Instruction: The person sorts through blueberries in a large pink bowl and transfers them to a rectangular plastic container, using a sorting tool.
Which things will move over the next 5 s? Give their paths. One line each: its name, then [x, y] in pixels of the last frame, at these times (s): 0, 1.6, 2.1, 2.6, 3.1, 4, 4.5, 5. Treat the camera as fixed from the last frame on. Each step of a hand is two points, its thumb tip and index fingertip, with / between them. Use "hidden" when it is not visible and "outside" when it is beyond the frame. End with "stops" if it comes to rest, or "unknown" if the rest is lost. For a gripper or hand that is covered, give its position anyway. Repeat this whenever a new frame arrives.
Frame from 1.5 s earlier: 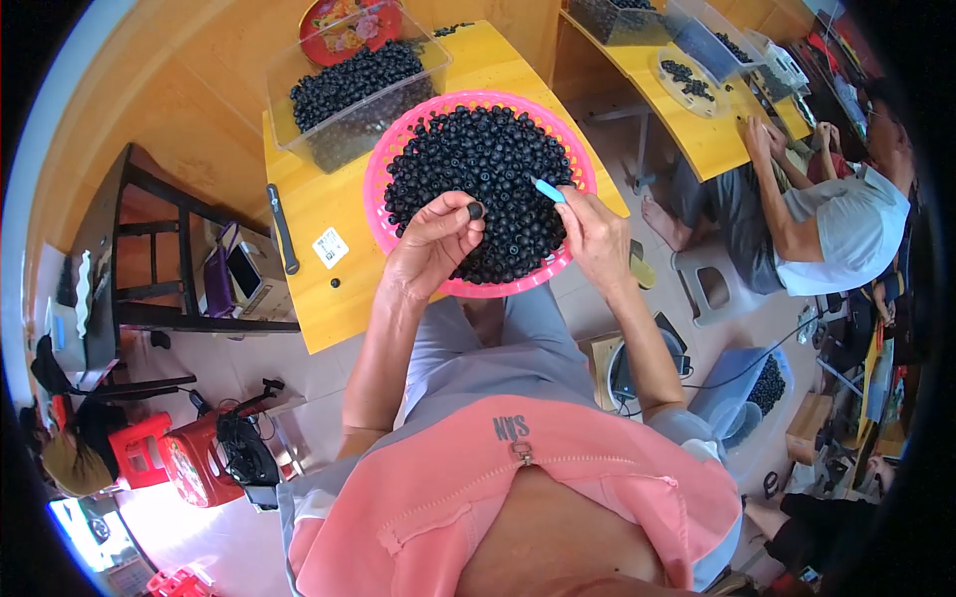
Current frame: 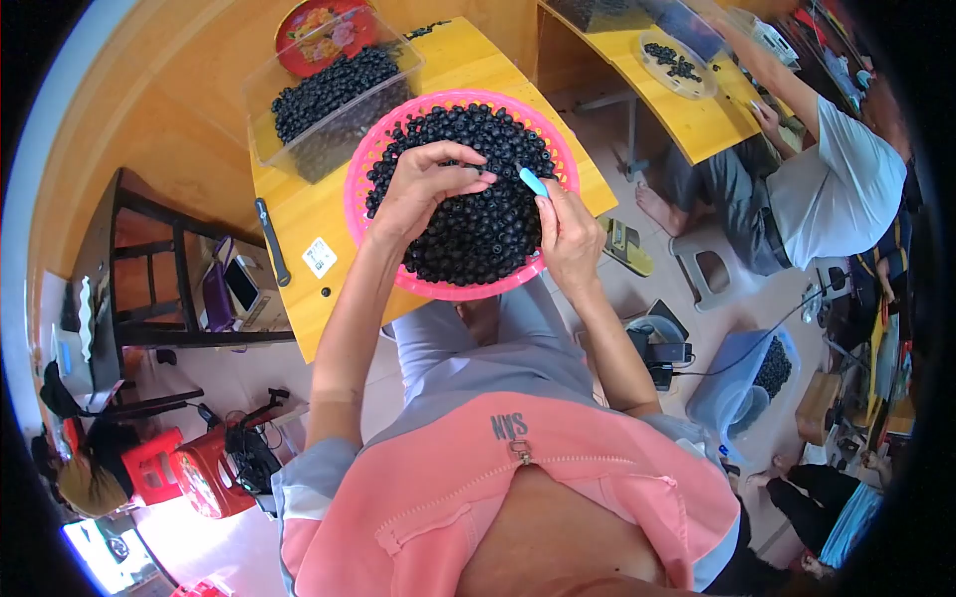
small blue sorting knife: [535, 184] [489, 225] [493, 229] [513, 222] [494, 234] [527, 196] [534, 188] [534, 191]
dark round blueberry: [482, 169] [460, 210] [460, 222] [457, 223] [466, 221] hidden hidden hidden
left hand: [476, 177]/[481, 166] [451, 215]/[450, 200] [443, 229]/[443, 221] [445, 227]/[444, 216] [455, 225]/[453, 210] [370, 121]/[368, 111] [446, 139]/[450, 130] [495, 177]/[493, 165]
right hand: [543, 198]/[547, 183] [504, 236]/[496, 218] [507, 233]/[503, 211] [523, 236]/[520, 212] [505, 250]/[503, 223] [534, 210]/[538, 195] [545, 203]/[545, 187] [545, 205]/[545, 189]

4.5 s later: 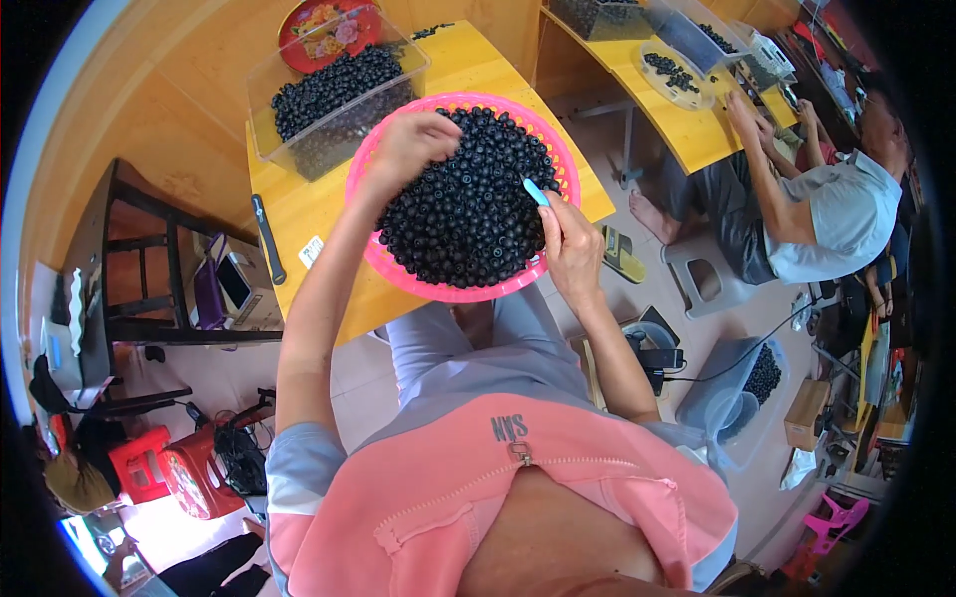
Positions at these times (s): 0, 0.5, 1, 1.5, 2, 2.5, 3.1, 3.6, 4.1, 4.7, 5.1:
small blue sorting knife: [536, 194] [536, 196] [509, 218] [498, 226] [499, 228] [520, 203] [527, 199] [525, 198] [508, 215] [495, 224] [496, 227]
dark round blueberry: hidden hidden [462, 201] [471, 211] [468, 222] [456, 224] hidden hidden hidden hidden hidden
dark round blueberry: hidden hidden hidden hidden hidden hidden hidden hidden [460, 195] [469, 209] [467, 218]
left hand: [449, 142]/[453, 133] [496, 182]/[494, 170] [452, 205]/[455, 188] [459, 213]/[460, 199] [456, 221]/[453, 216] [443, 224]/[438, 219] [400, 86]/[402, 74] [465, 157]/[476, 147] [454, 196]/[460, 182] [459, 211]/[460, 199] [454, 216]/[453, 208]
right hand: [546, 209]/[547, 193] [546, 211]/[546, 195] [520, 231]/[518, 213] [507, 242]/[505, 219] [509, 241]/[507, 220] [530, 220]/[532, 203] [537, 214]/[542, 197] [533, 215]/[541, 197] [519, 227]/[517, 213] [507, 239]/[503, 218] [507, 236]/[502, 215]

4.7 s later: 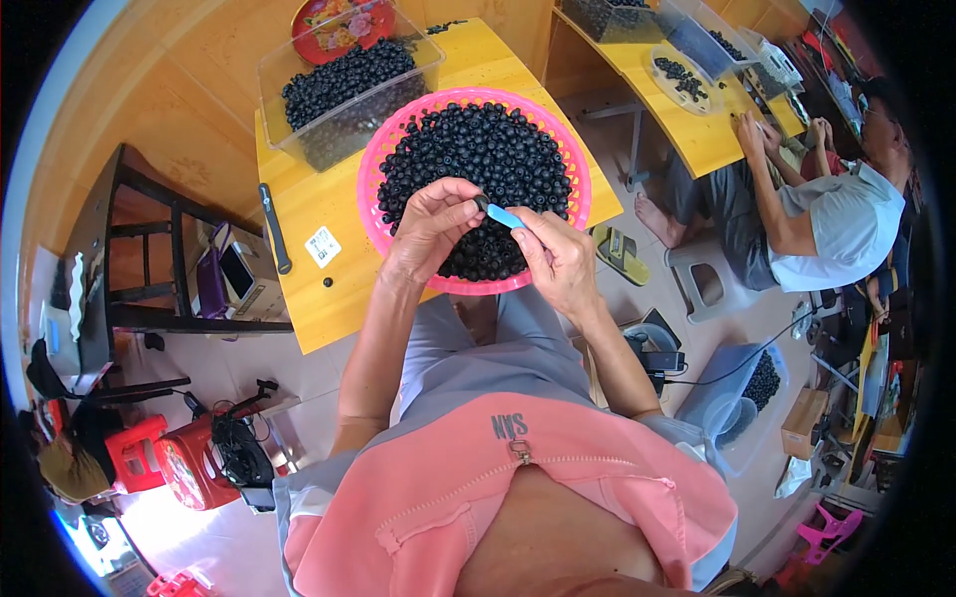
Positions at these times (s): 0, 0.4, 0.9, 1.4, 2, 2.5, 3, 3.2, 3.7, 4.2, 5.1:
small blue sorting knife: [506, 218] [508, 221] [541, 194] [510, 222] [507, 222] [541, 197] [548, 190] [548, 189] [541, 194] [519, 214] [505, 222]
dark round blueberry: [481, 201] [480, 210] [469, 209] [473, 203] [477, 207] [456, 194] hidden hidden hidden hidden hidden
dark round blueberry: hidden hidden hidden hidden hidden hidden hidden hidden [483, 176] [474, 199] [479, 208]
left hand: [471, 203]/[472, 191] [467, 208]/[465, 200] [457, 211]/[456, 201] [464, 212]/[456, 198] [470, 218]/[461, 203] [443, 193]/[437, 182] [395, 95]/[396, 81] [490, 167]/[494, 155] [479, 179]/[485, 168] [464, 205]/[465, 187] [473, 213]/[467, 198]
right hand: [518, 233]/[514, 212] [518, 230]/[514, 209] [550, 208]/[549, 191] [523, 234]/[520, 210] [518, 236]/[515, 212] [550, 212]/[552, 197] [558, 206]/[562, 190] [555, 207]/[561, 191] [550, 211]/[556, 196] [528, 227]/[526, 213] [517, 237]/[512, 219]

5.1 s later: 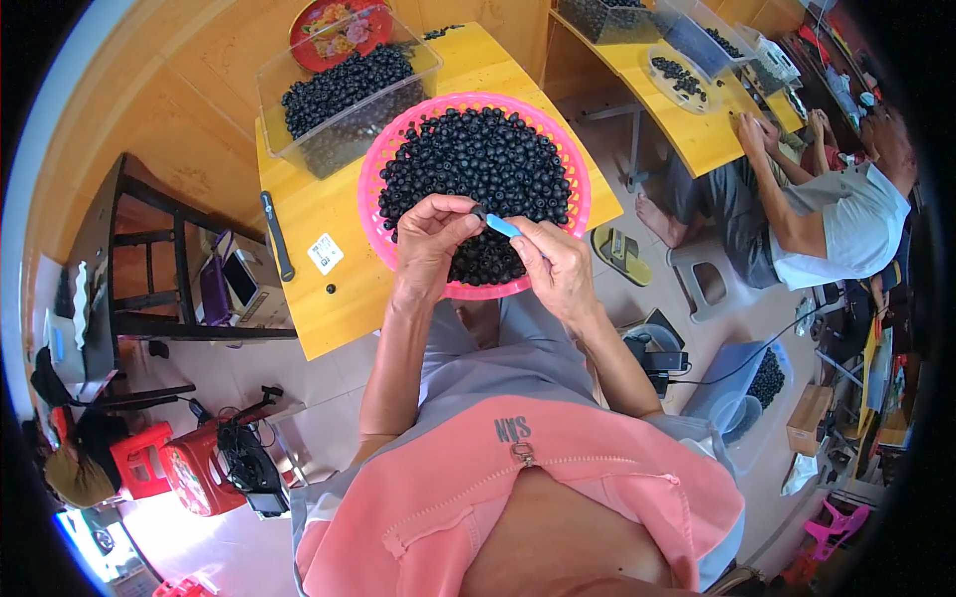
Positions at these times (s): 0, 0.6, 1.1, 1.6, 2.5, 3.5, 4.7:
small blue sorting knife: [505, 227] [520, 218] [506, 227] [536, 205] [544, 201] [510, 220] [539, 201]
dark round blueberry: [478, 213] [466, 228] [471, 213] [419, 172] hidden hidden hidden
dark round blueberry: hidden hidden hidden hidden hidden [485, 202] [444, 177]
left hand: [473, 219]/[467, 204] [456, 228]/[451, 217] [465, 221]/[456, 210] [406, 178]/[398, 167] [457, 168]/[460, 160] [475, 206]/[474, 191] [428, 177]/[427, 163]
right hand: [516, 241]/[511, 224] [528, 231]/[524, 216] [518, 242]/[513, 219] [545, 221]/[544, 208] [551, 215]/[552, 202] [519, 237]/[519, 216] [547, 216]/[553, 200]

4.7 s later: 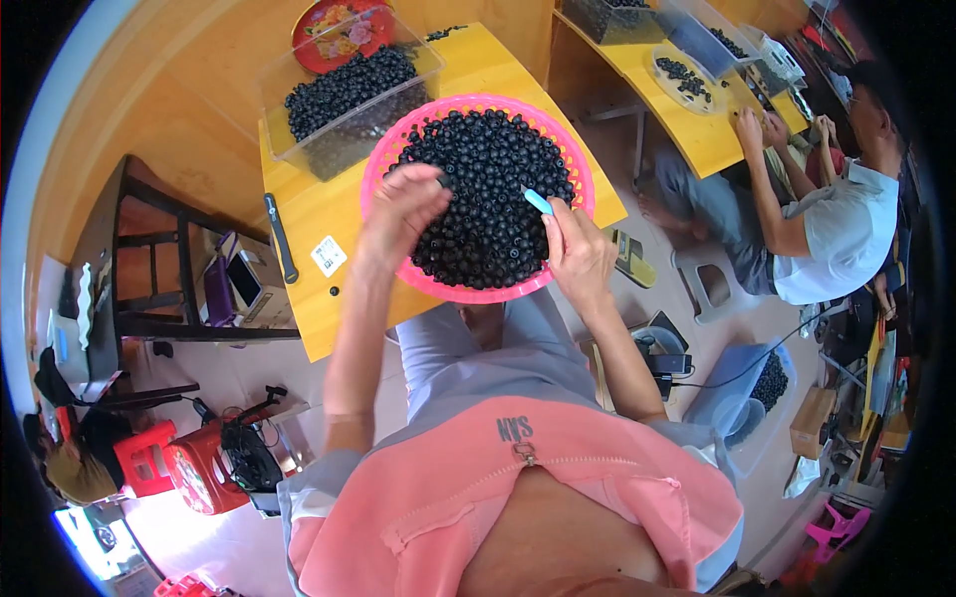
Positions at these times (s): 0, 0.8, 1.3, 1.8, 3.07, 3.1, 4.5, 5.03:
small blue sorting knife: [539, 203] [539, 201] [541, 200] [537, 211] [507, 233] [507, 233] [523, 220] [524, 214]
dark round blueberry: hidden hidden [483, 172] [486, 197] [479, 217] [479, 217] [467, 215] [463, 210]
left hand: [428, 181]/[427, 166] [472, 171]/[476, 160] [470, 168]/[483, 157] [473, 197]/[484, 182] [470, 221]/[469, 205] [471, 222]/[470, 205] [458, 221]/[451, 211] [453, 216]/[447, 203]
right hand: [547, 218]/[554, 202] [546, 218]/[555, 200] [552, 216]/[556, 200] [545, 224]/[544, 211] [524, 248]/[519, 228] [524, 247]/[519, 227] [533, 238]/[531, 216] [533, 230]/[534, 213]

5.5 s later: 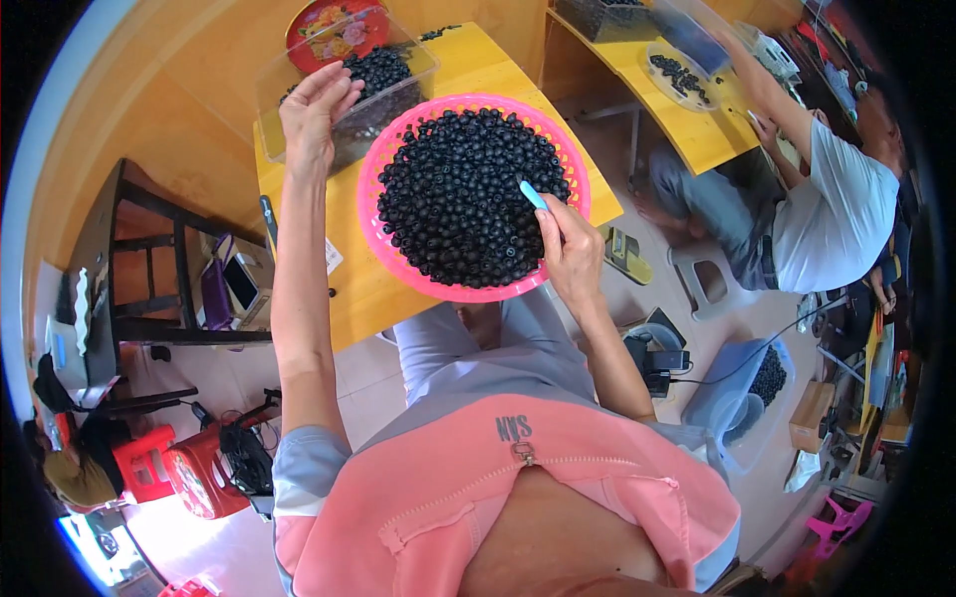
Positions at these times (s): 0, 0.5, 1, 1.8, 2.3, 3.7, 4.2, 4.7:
small blue sorting knife: [535, 197] [548, 191] [540, 197] [519, 221] hidden [507, 222] [541, 188] [556, 186]
dark round blueberry: hidden hidden [493, 168] [496, 201] [493, 203] [478, 216] hidden hidden
left hand: [348, 81]/[345, 68] [485, 172]/[489, 162] [482, 166]/[487, 155] [484, 204]/[487, 189] [479, 204]/[482, 192] [465, 218]/[461, 207] [349, 75]/[345, 64] [486, 153]/[496, 145]
right hand: [542, 213]/[545, 197] [554, 208]/[553, 197] [549, 212]/[548, 199] [527, 241]/[531, 216] unknown

